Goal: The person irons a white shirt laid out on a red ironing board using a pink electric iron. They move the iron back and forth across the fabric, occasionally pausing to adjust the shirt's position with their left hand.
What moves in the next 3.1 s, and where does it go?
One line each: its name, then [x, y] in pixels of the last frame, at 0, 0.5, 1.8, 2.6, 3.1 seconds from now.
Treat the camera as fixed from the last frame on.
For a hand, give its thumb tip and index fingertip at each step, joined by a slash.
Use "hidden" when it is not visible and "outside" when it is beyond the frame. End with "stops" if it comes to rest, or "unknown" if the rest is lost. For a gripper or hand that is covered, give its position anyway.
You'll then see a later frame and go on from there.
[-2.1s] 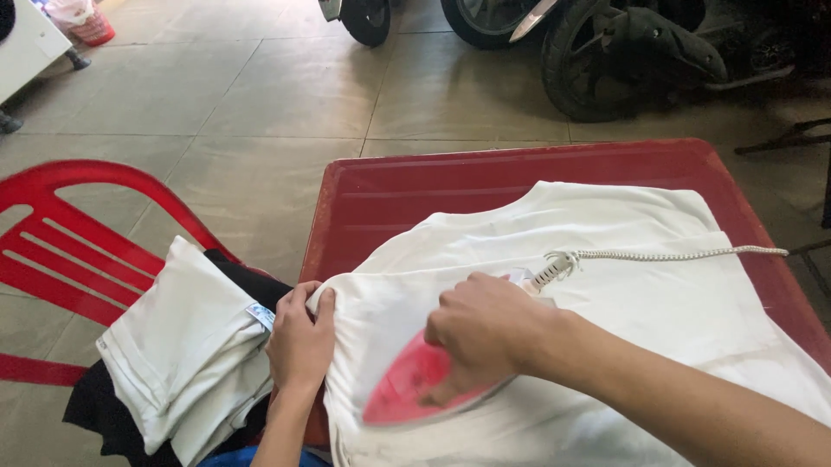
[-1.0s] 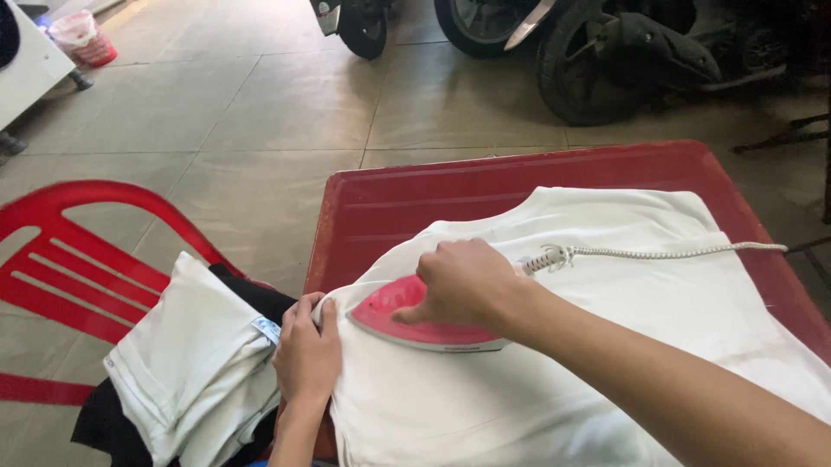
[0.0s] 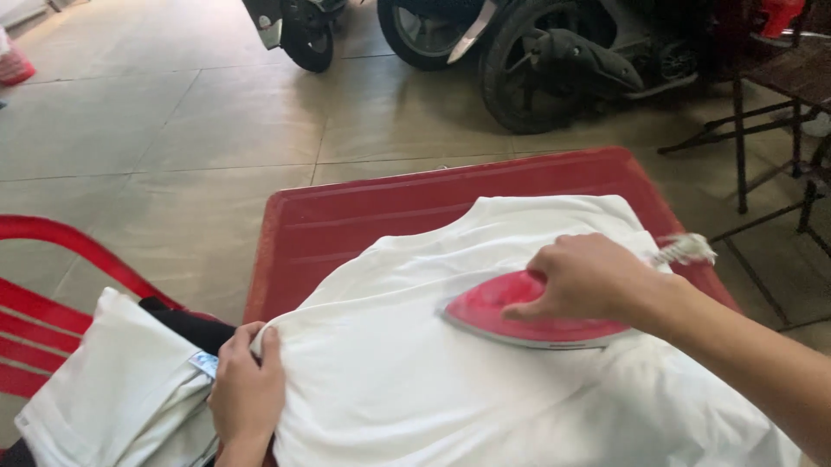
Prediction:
pink electric iron: [543, 309] [617, 289] [651, 303] [616, 116] [667, 131]
white shirt: [500, 357] [504, 350] [502, 352] [490, 310] [492, 319]
right hand: [502, 314]/[565, 297] [578, 300]/[635, 285] [608, 309]/[674, 309] [623, 109]/[616, 134] [661, 152]/[657, 160]

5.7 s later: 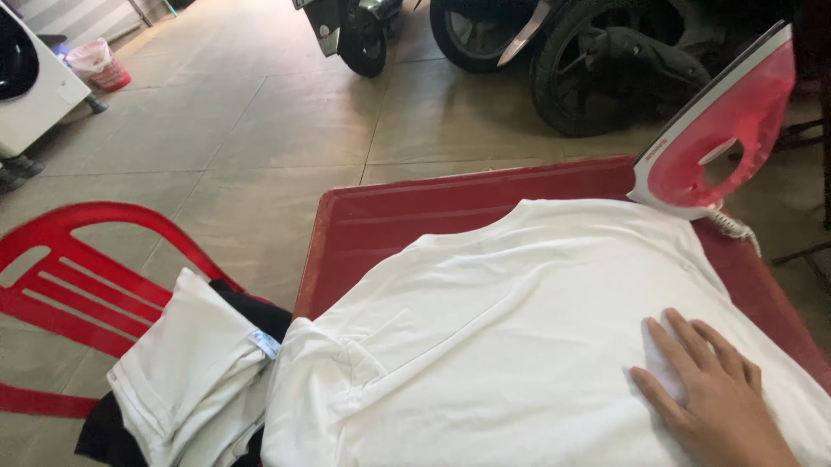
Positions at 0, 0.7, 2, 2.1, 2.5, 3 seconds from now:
white shirt: [532, 353] [538, 319] [500, 315] [500, 315] [514, 298] [523, 292]
left hand: [258, 429]/[251, 433] [339, 293]/[329, 305] [317, 330]/[294, 317] [326, 327]/[301, 307] [458, 327]/[438, 283] [452, 313]/[425, 259]
right hand: [636, 375]/[647, 322] [607, 310]/[610, 265] [423, 234]/[420, 209] [446, 226]/[444, 201] [563, 230]/[571, 194] [551, 204]/[555, 202]

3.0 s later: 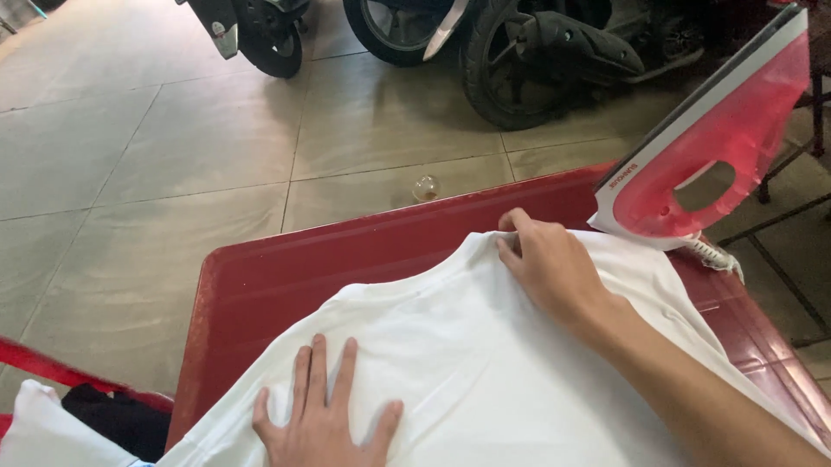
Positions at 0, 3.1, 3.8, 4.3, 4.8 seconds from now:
pink electric iron: [704, 145] [658, 319] [602, 300] [591, 294] [578, 304]
white shirt: [480, 376] outside stops
left hand: [396, 402]/[351, 337] outside/[428, 444] outside outside/[427, 457] outside/[414, 450]
right hand: [502, 242]/[506, 236] [595, 293]/[686, 306] [539, 284]/[644, 279] [529, 270]/[633, 277] [518, 285]/[614, 286]

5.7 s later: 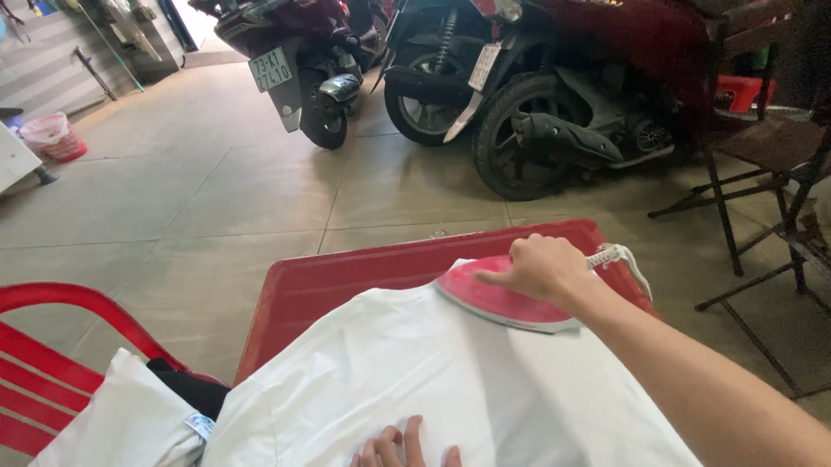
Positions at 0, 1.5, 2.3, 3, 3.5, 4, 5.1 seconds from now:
pink electric iron: [512, 293] [486, 327] [397, 338] [363, 357] [339, 344] [330, 348] [373, 355]
white shirt: [448, 381] [448, 381] [448, 381] [462, 378] [478, 389] stops
left hand: [451, 446]/[416, 420] [341, 396]/[315, 372] [351, 412]/[347, 432] [254, 388]/[251, 394] outside outside outside
right hand: [470, 282]/[530, 286] [459, 313]/[510, 308] [362, 329]/[422, 314] [343, 359]/[396, 329] [310, 356]/[367, 330] [295, 356]/[353, 333] [346, 350]/[401, 324]

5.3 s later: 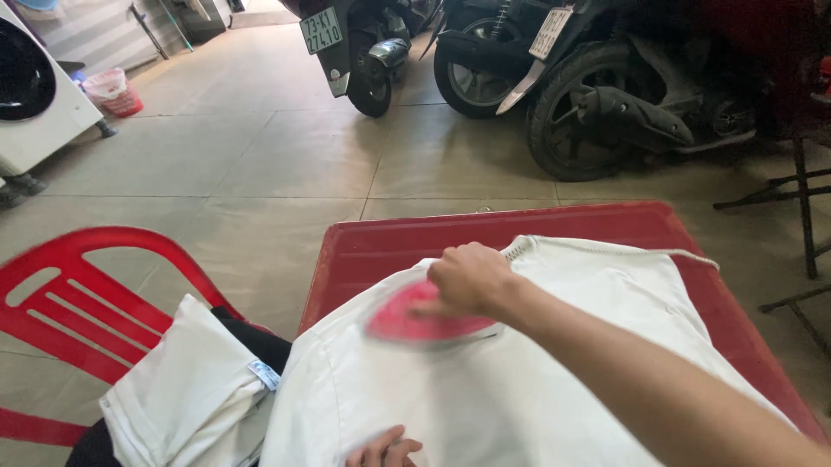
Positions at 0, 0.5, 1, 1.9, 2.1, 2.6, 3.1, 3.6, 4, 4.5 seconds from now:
pink electric iron: [431, 313] [441, 330] [459, 343] [426, 376] [432, 363] [530, 431] [430, 383] [647, 326] [511, 361] [651, 327]
left hand: [396, 461]/[414, 448] [346, 386]/[356, 376] [348, 337]/[356, 324] [333, 346]/[346, 330] [332, 346]/[345, 329] [354, 361]/[358, 334] [348, 379]/[350, 340] [376, 393]/[348, 342] [369, 387]/[350, 344] [369, 383]/[349, 343]
right hand: [405, 314]/[458, 299] [402, 319]/[461, 315] [418, 332]/[476, 332] [384, 379]/[450, 365] [387, 364]/[451, 356] [522, 415]/[571, 450] [402, 368]/[426, 388] [621, 287]/[649, 308] [491, 330]/[517, 352] [621, 286]/[647, 311]

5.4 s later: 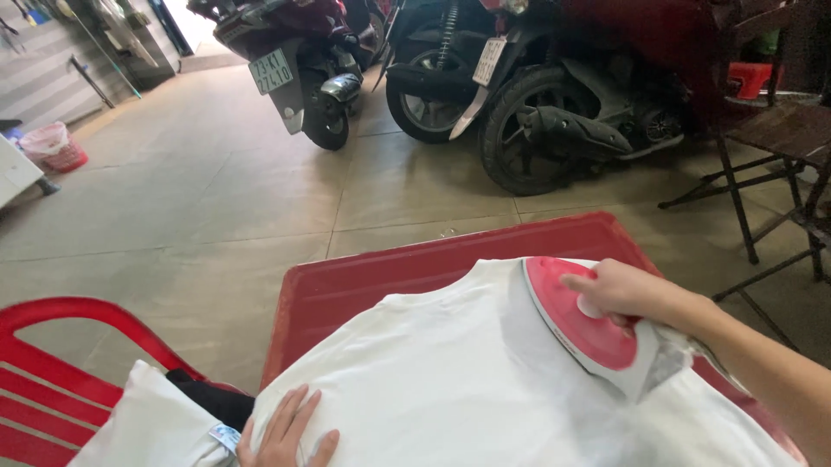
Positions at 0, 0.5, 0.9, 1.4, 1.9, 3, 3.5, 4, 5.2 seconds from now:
pink electric iron: [595, 322] [631, 359] [609, 309] [464, 407] [606, 322] [543, 430] [659, 368] [641, 324] [631, 329]
right hand: [561, 284]/[597, 310] [597, 311]/[624, 337] [577, 263]/[620, 286] [444, 387]/[486, 398] [595, 303]/[572, 298] [521, 404]/[554, 419] [623, 321]/[650, 353] [606, 276]/[650, 306] [594, 286]/[641, 309]

